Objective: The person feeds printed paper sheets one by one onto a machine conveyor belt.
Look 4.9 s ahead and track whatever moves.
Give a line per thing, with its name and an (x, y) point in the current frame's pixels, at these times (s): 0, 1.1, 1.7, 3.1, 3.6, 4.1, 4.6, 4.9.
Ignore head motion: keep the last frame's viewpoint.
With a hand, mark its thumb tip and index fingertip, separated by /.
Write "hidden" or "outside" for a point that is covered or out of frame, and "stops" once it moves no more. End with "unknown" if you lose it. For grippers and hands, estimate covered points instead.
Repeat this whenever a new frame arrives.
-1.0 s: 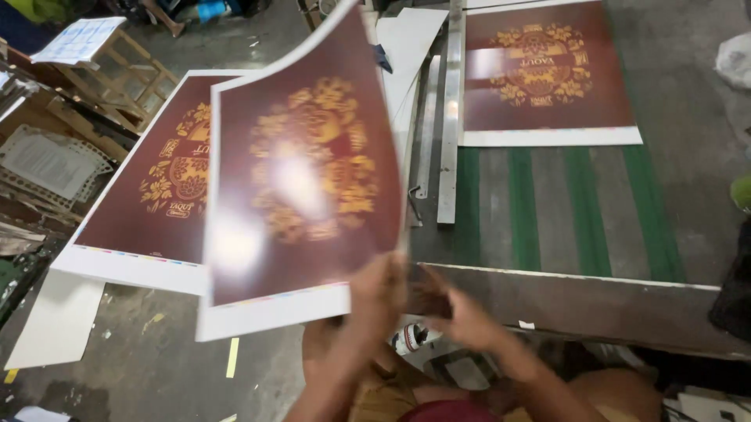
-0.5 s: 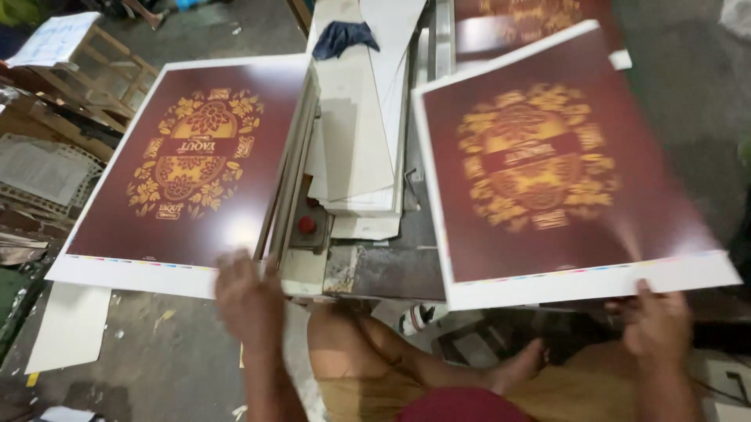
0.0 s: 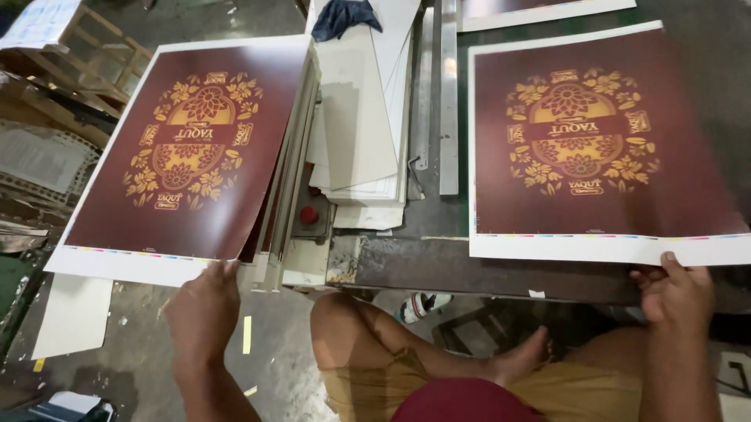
maroon printed sheet with gold design: (581, 135) (621, 20) (621, 20) hidden hidden hidden hidden hidden
maroon printed sheet with gold design: (194, 141) (339, 158) (580, 154) (545, 74) (545, 74) hidden hidden hidden
maroon printed sheet with gold design: hidden (183, 137) (183, 137) (218, 161) (467, 169) (577, 185) (540, 150) (570, 119)
left hand: (235, 265)/(220, 270) (462, 258)/(453, 264) (249, 266)/(194, 261) (362, 270)/(358, 271) (395, 340)/(369, 318) (294, 391)/(266, 364) (341, 326)/(314, 304) (311, 293)/(268, 247)
right hand: (661, 254)/(666, 246) (482, 294)/(487, 265) (676, 291)/(673, 282) (484, 281)/(480, 257) (568, 271)/(574, 258) (698, 296)/(701, 285) (639, 211)/(645, 203) (639, 210)/(641, 202)

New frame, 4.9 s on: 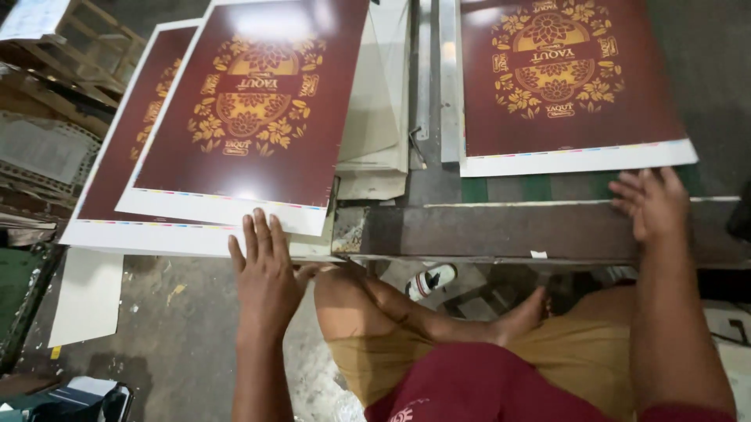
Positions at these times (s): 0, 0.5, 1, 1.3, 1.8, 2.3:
maroon printed sheet with gold design: (249, 94) (281, 118) (406, 135) (546, 125) (569, 120) (559, 78)
maroon printed sheet with gold design: (131, 123) (131, 123) (131, 123) (131, 123) (217, 122) (212, 131)
left hand: (317, 259)/(273, 215) (318, 232)/(319, 211) (411, 250)/(400, 223) (287, 219)/(237, 208) (245, 231)/(230, 251) (204, 221)/(204, 251)
right hand: (639, 168)/(640, 162) (498, 243)/(491, 226) (547, 224)/(544, 208) (681, 244)/(687, 230) (698, 228)/(697, 216) (661, 192)/(667, 185)

